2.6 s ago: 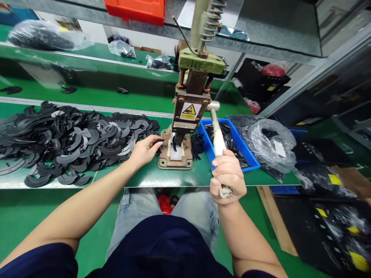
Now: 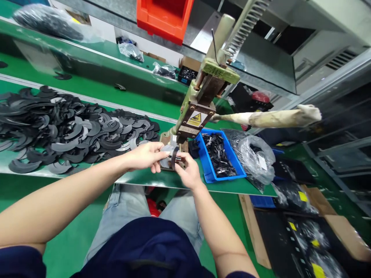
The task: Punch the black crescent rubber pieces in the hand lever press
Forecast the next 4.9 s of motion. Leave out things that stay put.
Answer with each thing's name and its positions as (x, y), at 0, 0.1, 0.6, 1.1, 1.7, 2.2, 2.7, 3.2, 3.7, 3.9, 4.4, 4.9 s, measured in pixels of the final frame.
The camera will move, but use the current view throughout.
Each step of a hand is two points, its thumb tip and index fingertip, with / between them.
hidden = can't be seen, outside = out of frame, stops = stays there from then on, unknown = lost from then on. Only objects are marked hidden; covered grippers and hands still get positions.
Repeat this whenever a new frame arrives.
black crescent rubber piece: (174, 157) (176, 161) (174, 166) (176, 169) (169, 162) (159, 113) (174, 109) stops
black crescent rubber piece: (166, 155) (167, 161) (174, 169) (185, 171) (171, 169) (161, 112) (174, 109) stops
black crescent rubber piece: hidden hidden hidden hidden hidden hidden hidden hidden hidden hidden (189, 158) (171, 152)
left hand: (174, 155)/(165, 157) (177, 159)/(167, 162) (175, 161)/(165, 161) (176, 161)/(166, 166) (170, 164)/(168, 165) (159, 115)/(156, 115) (162, 114)/(161, 114) (162, 173)/(162, 171) (170, 178)/(170, 178) (173, 172)/(172, 173) (180, 166)/(176, 170) (171, 154)/(165, 155)
right hand: (176, 162)/(178, 156) (172, 164)/(172, 161) (176, 169)/(175, 165) (178, 172)/(177, 170) (176, 172)/(177, 166) (191, 183)/(189, 181) (223, 170)/(220, 170) (201, 163)/(203, 157) (197, 162)/(195, 159) (203, 157)/(202, 157) (198, 162)/(198, 163) (188, 166)/(188, 157)

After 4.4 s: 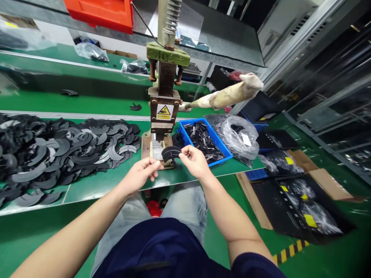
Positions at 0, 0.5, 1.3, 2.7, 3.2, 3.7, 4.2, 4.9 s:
cloth-wrapped press lever: (225, 97) (225, 97) (212, 113) (194, 138) (194, 137) (193, 136) (203, 128) (204, 128)
black crescent rubber piece: (171, 152) (152, 150) (151, 144) (153, 145) (148, 145) (148, 140) (149, 144) (152, 145)
left hand: (161, 162)/(160, 167) (152, 152)/(147, 155) (156, 146)/(149, 144) (157, 142)/(149, 146) (151, 141)/(144, 145) (152, 143)/(146, 145) (154, 142)/(145, 142) (156, 143)/(150, 143)
right hand: (180, 154)/(181, 155) (169, 161)/(167, 152) (219, 113)/(220, 123) (189, 168)/(192, 172) (189, 168)/(192, 171) (188, 166)/(193, 171) (203, 145)/(209, 154) (204, 143)/(210, 153)

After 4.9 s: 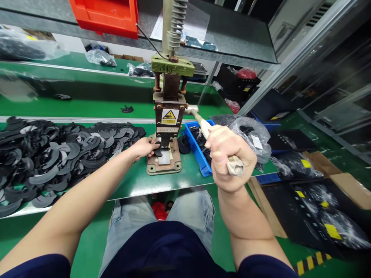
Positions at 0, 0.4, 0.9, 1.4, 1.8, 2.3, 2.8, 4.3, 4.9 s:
cloth-wrapped press lever: (211, 135) (205, 139) (204, 141) (202, 142) (201, 142) (204, 139) (243, 102) (234, 100) (222, 116)
black crescent rubber piece: (157, 149) (159, 150) (160, 150) (159, 150) (157, 145) (145, 148) (137, 153) (146, 152) (159, 148)
left hand: (162, 146)/(155, 146) (164, 146)/(158, 145) (164, 147)/(159, 145) (164, 147)/(156, 145) (163, 147)/(158, 147) (153, 146)/(146, 150) (148, 144)/(142, 150) (157, 153)/(156, 153) (162, 149)/(161, 149)
right hand: (212, 153)/(218, 162) (203, 165)/(209, 173) (199, 169)/(207, 176) (197, 173)/(201, 178) (195, 174)/(200, 179) (203, 169)/(208, 176) (240, 137)/(252, 109) (179, 151)/(179, 145) (244, 123)/(231, 120)

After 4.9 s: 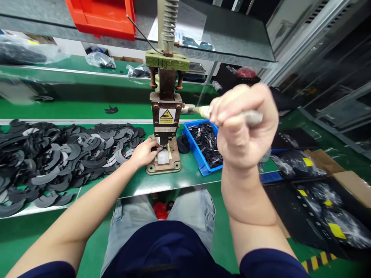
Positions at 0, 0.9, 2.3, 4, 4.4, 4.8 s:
cloth-wrapped press lever: (217, 114) (197, 141) stops
black crescent rubber piece: (158, 148) (134, 155) (146, 151) (161, 147) stops
black crescent rubber piece: hidden hidden hidden (134, 150) (138, 147) (150, 150)
left hand: (161, 148)/(160, 149) (139, 151)/(138, 148) (151, 152)/(149, 149) (137, 147)/(136, 147) (144, 150)/(140, 144) (154, 154)/(150, 155)
right hand: (232, 118)/(223, 116) (192, 171)/(195, 174) (191, 172)/(195, 174) (192, 171)/(195, 174) stops

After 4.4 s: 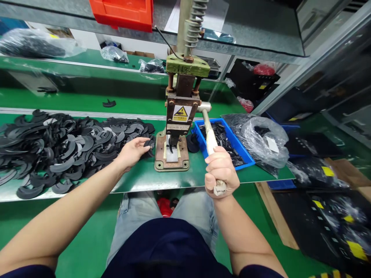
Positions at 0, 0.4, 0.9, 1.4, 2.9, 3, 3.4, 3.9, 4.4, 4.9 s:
cloth-wrapped press lever: (211, 141) (211, 141) (211, 142) (211, 142) (259, 100) stops
black crescent rubber piece: (170, 145) (170, 145) (170, 145) (170, 145) (178, 167) (178, 167) (177, 170) (176, 174) (129, 124) (130, 109)
black crescent rubber piece: (148, 144) (160, 148) (163, 141) (164, 140) (171, 166) (171, 166) hidden hidden hidden hidden
left hand: (154, 148)/(150, 141) (163, 152)/(159, 153) (168, 143)/(161, 145) (169, 145)/(160, 145) (181, 165)/(168, 168) (181, 164)/(168, 168) unknown
right hand: (207, 173)/(209, 177) (208, 173)/(209, 177) (207, 173)/(208, 177) (209, 174)/(209, 177) (177, 167)/(177, 166) (178, 167)/(177, 166) unknown

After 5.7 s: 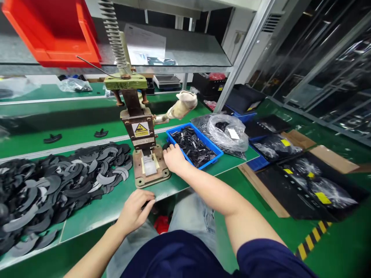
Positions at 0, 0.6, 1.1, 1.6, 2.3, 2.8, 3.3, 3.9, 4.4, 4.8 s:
cloth-wrapped press lever: (179, 109) (179, 109) (179, 109) (179, 109) (179, 109) (179, 109) (177, 108) (172, 143) stops
black crescent rubber piece: hidden (177, 152) (160, 178) (158, 179) (150, 180) (140, 176) (140, 159) (142, 162) stops
left hand: (152, 202)/(155, 200) (149, 191)/(150, 192) (155, 181)/(152, 178) (149, 182)/(149, 178) (146, 183)/(149, 182) (142, 178)/(139, 175) (146, 154)/(140, 153) (147, 155)/(141, 154) (144, 159)/(137, 160) (147, 155)/(139, 160)
right hand: (166, 159)/(166, 156) (176, 152)/(175, 152) (165, 174)/(167, 174) (165, 177)/(165, 175) (155, 194)/(150, 189) (154, 177)/(155, 177) (197, 115)/(179, 100) (167, 165)/(175, 167) (169, 171)/(174, 174) (168, 171)/(174, 173)

